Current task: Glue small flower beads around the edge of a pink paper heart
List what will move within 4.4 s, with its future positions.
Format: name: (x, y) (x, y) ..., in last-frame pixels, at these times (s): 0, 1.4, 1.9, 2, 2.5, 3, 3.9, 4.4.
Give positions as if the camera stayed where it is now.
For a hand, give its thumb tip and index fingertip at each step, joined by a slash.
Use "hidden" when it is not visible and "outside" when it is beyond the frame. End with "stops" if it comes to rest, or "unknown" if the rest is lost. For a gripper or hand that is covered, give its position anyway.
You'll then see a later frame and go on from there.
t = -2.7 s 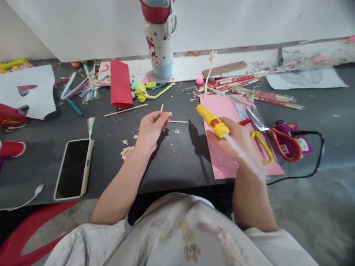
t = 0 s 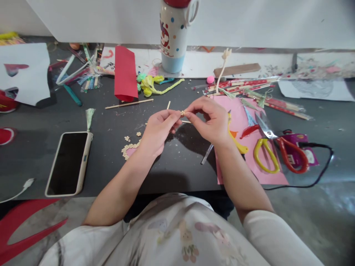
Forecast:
small cream flower bead: (183, 113) (186, 115) (188, 118) (188, 118) (185, 115) (191, 108) stops
left hand: (183, 111)/(181, 118) (188, 113)/(183, 119) (192, 115)/(185, 121) (192, 115)/(185, 121) (190, 113)/(184, 119) (189, 114)/(185, 117) (185, 115)/(180, 119) (185, 116)/(182, 114)
right hand: (185, 112)/(185, 116) (187, 114)/(184, 112) (188, 118)/(186, 116) (188, 119)/(186, 116) (187, 117)/(185, 115) (192, 109)/(189, 108) stops

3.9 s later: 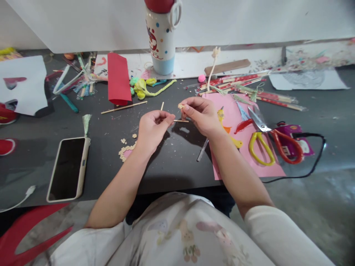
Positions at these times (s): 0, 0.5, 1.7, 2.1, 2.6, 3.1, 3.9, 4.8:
small cream flower bead: (180, 106) (179, 106) (179, 106) (179, 107) (178, 108) (178, 107) (174, 112) (178, 106)
left hand: (176, 114)/(173, 119) (176, 116)/(174, 114) (178, 113)/(172, 116) (177, 117)/(172, 114) (175, 110)/(172, 113) (177, 116)/(169, 115) (180, 116)/(177, 117) (145, 95)/(142, 108)
right hand: (182, 108)/(179, 106) (181, 107)/(179, 107) (182, 106)/(179, 107) (181, 107)/(179, 107) (181, 107)/(178, 108) (181, 107)/(178, 108) (176, 112)/(174, 112) (180, 106)/(179, 106)

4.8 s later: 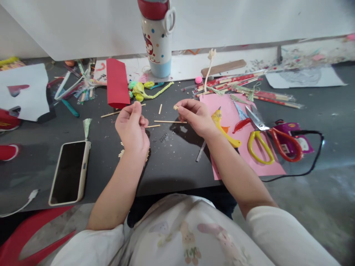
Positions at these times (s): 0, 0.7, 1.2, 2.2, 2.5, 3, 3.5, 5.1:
small cream flower bead: (175, 108) (173, 110) (173, 114) (173, 111) (172, 112) (170, 112) (171, 113) (175, 116)
left hand: (142, 99)/(140, 111) (166, 117)/(169, 109) (172, 117)/(172, 114) (173, 113)/(170, 112) (176, 115)/(171, 113) (176, 114)/(170, 114) (174, 113)/(170, 115) (177, 117)/(174, 118)
right hand: (177, 107)/(176, 108) (174, 113)/(173, 111) (174, 117)/(174, 114) (173, 115)/(173, 112) (172, 117)/(172, 113) (175, 112)/(174, 112) (178, 102)/(179, 112) unknown

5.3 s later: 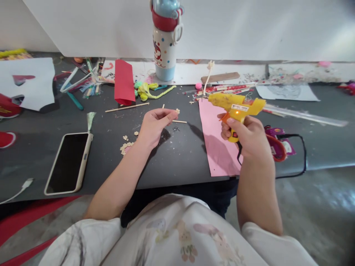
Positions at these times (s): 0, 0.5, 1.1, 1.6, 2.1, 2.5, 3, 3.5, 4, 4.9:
yellow hot glue gun: (235, 109) (214, 103) (205, 108) (205, 108) (205, 108) (205, 108) (205, 107) (212, 104) (207, 125) (218, 133)
small cream flower bead: (177, 111) (173, 108) (170, 106) (170, 107) (170, 107) (170, 107) (170, 107) (169, 107) (169, 108) (175, 116)
left hand: (180, 111)/(177, 114) (177, 108)/(173, 112) (175, 105)/(170, 110) (175, 106)/(171, 110) (175, 106)/(171, 110) (175, 106)/(171, 110) (175, 107)/(171, 110) (174, 106)/(170, 110) (174, 108)/(169, 112) (175, 117)/(174, 120)
right hand: (226, 119)/(225, 123) (209, 111)/(201, 118) (202, 118)/(199, 125) (202, 118)/(200, 127) (203, 118)/(201, 130) (202, 118)/(201, 130) (203, 118)/(201, 130) (208, 116)/(203, 121) (210, 134)/(214, 128) (190, 95)/(189, 95)

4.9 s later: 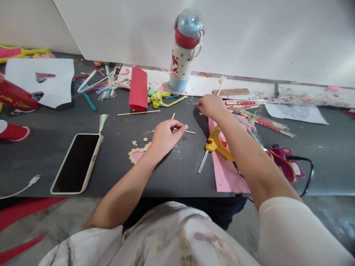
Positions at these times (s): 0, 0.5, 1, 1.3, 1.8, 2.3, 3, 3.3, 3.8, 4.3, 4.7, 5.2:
small cream flower bead: (186, 126) (185, 120) (187, 121) (187, 121) (187, 121) (188, 121) stops
left hand: (187, 127)/(185, 130) (190, 120)/(184, 124) (193, 121)/(187, 125) (192, 122)/(186, 124) (192, 122)/(185, 123) (192, 124)/(186, 124) (189, 124)/(189, 123) (193, 126)/(191, 121) stops
right hand: (200, 106)/(200, 106) (192, 114)/(191, 115) (191, 120)/(188, 120) (191, 121)/(188, 122) (191, 122)/(189, 122) (191, 123)/(190, 123) (191, 124)/(191, 123) (193, 124)/(193, 122) (193, 126)/(193, 123) (196, 122)/(197, 120) (198, 119)/(198, 118) (195, 121)/(193, 121)

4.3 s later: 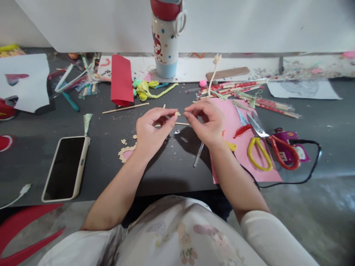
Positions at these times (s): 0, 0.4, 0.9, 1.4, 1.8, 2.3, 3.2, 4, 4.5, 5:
left hand: (179, 117)/(178, 112) (178, 117)/(177, 111) (179, 117)/(177, 111) (181, 120)/(179, 113) (181, 120)/(179, 113) (180, 120)/(180, 112) (180, 120)/(178, 111) (180, 119)/(179, 113) (180, 119)/(179, 114) (182, 119)/(173, 102)
right hand: (185, 114)/(185, 112) (187, 110)/(187, 109) (184, 112)/(182, 112) (181, 116)/(181, 115) (180, 118)/(181, 115) (181, 117)/(182, 117) (181, 117)/(182, 118) (181, 117)/(180, 114) stops

